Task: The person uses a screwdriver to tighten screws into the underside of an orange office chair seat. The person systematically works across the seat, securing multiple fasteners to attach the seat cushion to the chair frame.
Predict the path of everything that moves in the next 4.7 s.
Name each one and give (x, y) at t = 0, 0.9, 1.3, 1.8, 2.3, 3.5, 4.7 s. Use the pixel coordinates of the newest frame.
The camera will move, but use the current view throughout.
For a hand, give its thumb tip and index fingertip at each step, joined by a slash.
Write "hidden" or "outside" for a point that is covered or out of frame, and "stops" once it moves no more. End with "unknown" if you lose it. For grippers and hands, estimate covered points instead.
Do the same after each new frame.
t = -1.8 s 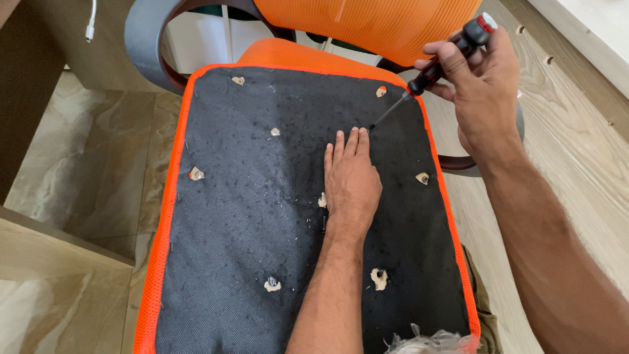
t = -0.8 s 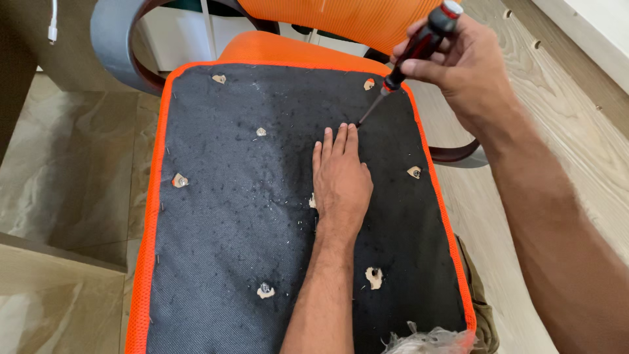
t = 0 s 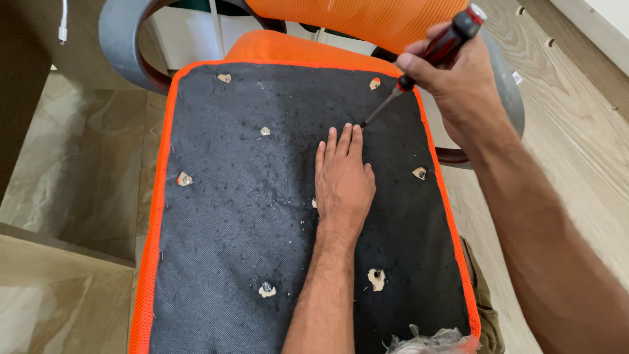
red and black screwdriver: (421, 67) (422, 68) (414, 65) (418, 67) (408, 66) (409, 68) (417, 71)
right hand: (403, 60)/(425, 31) (409, 60)/(422, 46) (409, 69)/(416, 42) (407, 64)/(417, 37) (399, 65)/(408, 37) (401, 68)/(409, 43) (404, 72)/(416, 46)

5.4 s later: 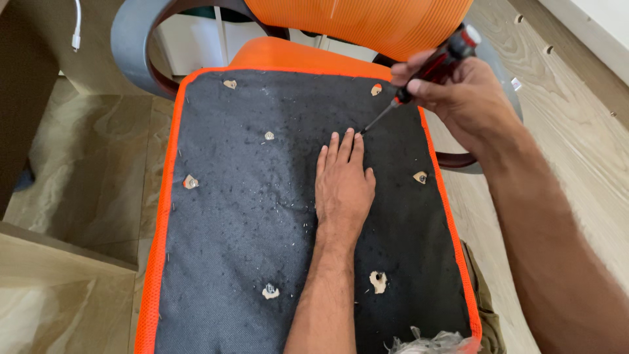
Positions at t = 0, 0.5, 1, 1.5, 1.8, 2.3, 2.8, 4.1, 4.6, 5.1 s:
red and black screwdriver: (419, 82) (423, 86) (425, 91) (420, 90) (412, 84) (401, 74) (407, 81) (411, 79) (406, 79) (412, 78)
right hand: (412, 85)/(415, 64) (414, 84)/(426, 65) (424, 82)/(437, 73) (415, 92)/(425, 71) (415, 85)/(422, 57) (388, 77)/(404, 49) (400, 79)/(411, 58) (398, 76)/(414, 50) (403, 80)/(408, 55) (405, 83)/(417, 55)

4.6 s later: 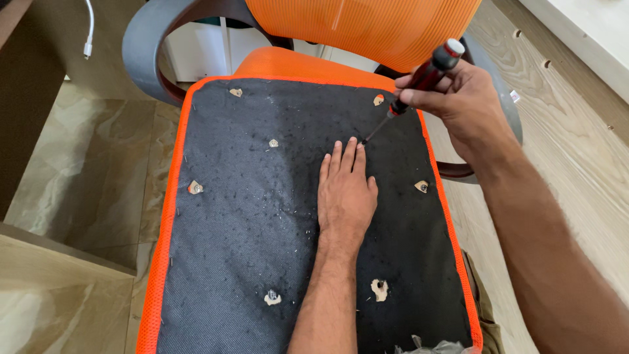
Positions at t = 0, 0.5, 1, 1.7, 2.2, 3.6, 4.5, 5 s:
red and black screwdriver: (411, 93) (417, 93) (416, 97) (409, 93) (416, 96) (420, 111) (413, 107) (436, 129)
small black screw: (364, 142) (364, 142) (364, 143) (363, 142) (364, 142) (362, 143) (362, 145) (357, 154)
left hand: (372, 179)/(358, 146) (371, 179)/(359, 146) (371, 178)/(358, 147) (371, 178)/(358, 146) (372, 177)/(358, 145) (372, 180)/(359, 146) (368, 179)/(360, 144) (360, 237)/(312, 181)
right hand: (408, 94)/(414, 70) (410, 97)/(422, 71) (404, 94)/(418, 69) (406, 101)/(417, 70) (406, 95)/(426, 67) (414, 114)/(417, 90) (399, 102)/(413, 96) (421, 135)/(434, 126)

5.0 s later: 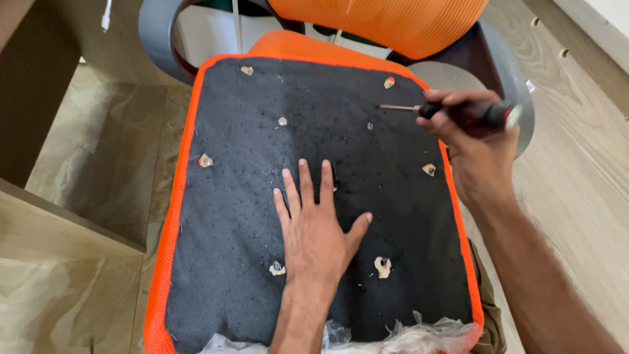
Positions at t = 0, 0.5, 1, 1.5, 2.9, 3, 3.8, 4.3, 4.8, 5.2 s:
red and black screwdriver: (450, 111) (379, 186) (365, 176) (367, 181) (416, 150) (422, 144) (441, 108) (454, 117) (479, 170) (478, 200)
orange seat cushion with black underside: (313, 199) (313, 199) (313, 199) (313, 199) (313, 199) (313, 199) (311, 196) (301, 175) (307, 176) (304, 180)
left hand: (367, 218)/(322, 161) (355, 213)/(329, 175) (326, 219)/(325, 209) (327, 211)/(323, 206) (273, 162)/(262, 168) (254, 156)/(234, 157) (183, 157)/(172, 181) (186, 96)/(166, 115) (230, 79)/(205, 88) (244, 78)/(220, 82)
right hand: (434, 117)/(448, 107) (364, 212)/(363, 200) (369, 215)/(331, 189) (363, 212)/(336, 186) (402, 160)/(409, 144) (407, 149)/(419, 135) (426, 110)/(427, 119) (436, 124)/(438, 127) (458, 170)/(463, 185) (457, 199)/(465, 215)

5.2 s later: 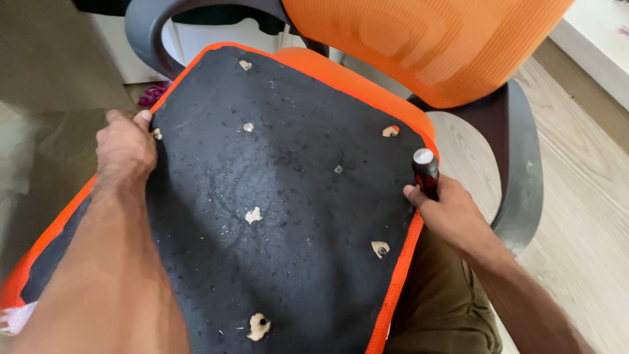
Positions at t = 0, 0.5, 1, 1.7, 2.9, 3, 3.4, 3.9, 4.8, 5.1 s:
red and black screwdriver: (429, 185) (430, 214) (518, 140) (455, 156) (418, 154) (418, 155) (415, 153) (413, 153) (443, 126) (441, 131)
orange seat cushion with black underside: (248, 210) (236, 230) (223, 256) stops
left hand: (146, 112)/(120, 123) (277, 127)/(261, 132) (413, 199)/(396, 200) (402, 205)/(402, 177) (406, 203)/(398, 175) (404, 202)/(397, 176) (403, 203)/(403, 180) (400, 216)/(407, 182) (401, 207)/(406, 173) (399, 209)/(406, 173)
right hand: (408, 189)/(420, 202) (409, 222)/(419, 228) (496, 133)/(497, 143) (434, 180)/(430, 159) (405, 175)/(408, 163) (407, 177)/(416, 160) (407, 175)/(412, 154) (408, 177)/(411, 155) (421, 147)/(443, 148) (413, 150)/(433, 156)

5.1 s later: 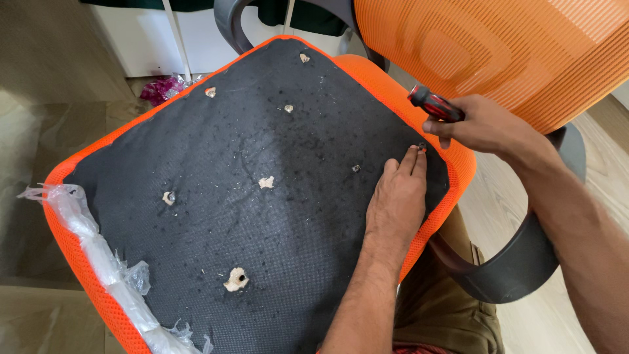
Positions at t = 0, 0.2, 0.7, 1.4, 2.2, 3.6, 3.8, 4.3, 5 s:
red and black screwdriver: (452, 114) (436, 132) (438, 132) (468, 92) (461, 94) (472, 75) (472, 76) (475, 70) (463, 71)
left hand: (410, 181)/(419, 148) (409, 184)/(418, 150) (389, 150)/(389, 139) (415, 156)/(405, 157) (414, 141)/(411, 140) (424, 145)/(409, 147) (424, 145)/(409, 147) (424, 149)/(408, 147) (418, 152)/(409, 149)
right hand: (425, 130)/(443, 139) (423, 152)/(424, 140) (419, 153)/(423, 147) (470, 62)/(458, 83) (460, 73)/(456, 86) (481, 44)/(475, 56) (482, 47)/(476, 54) (477, 52)/(470, 58) (446, 79)/(461, 48)

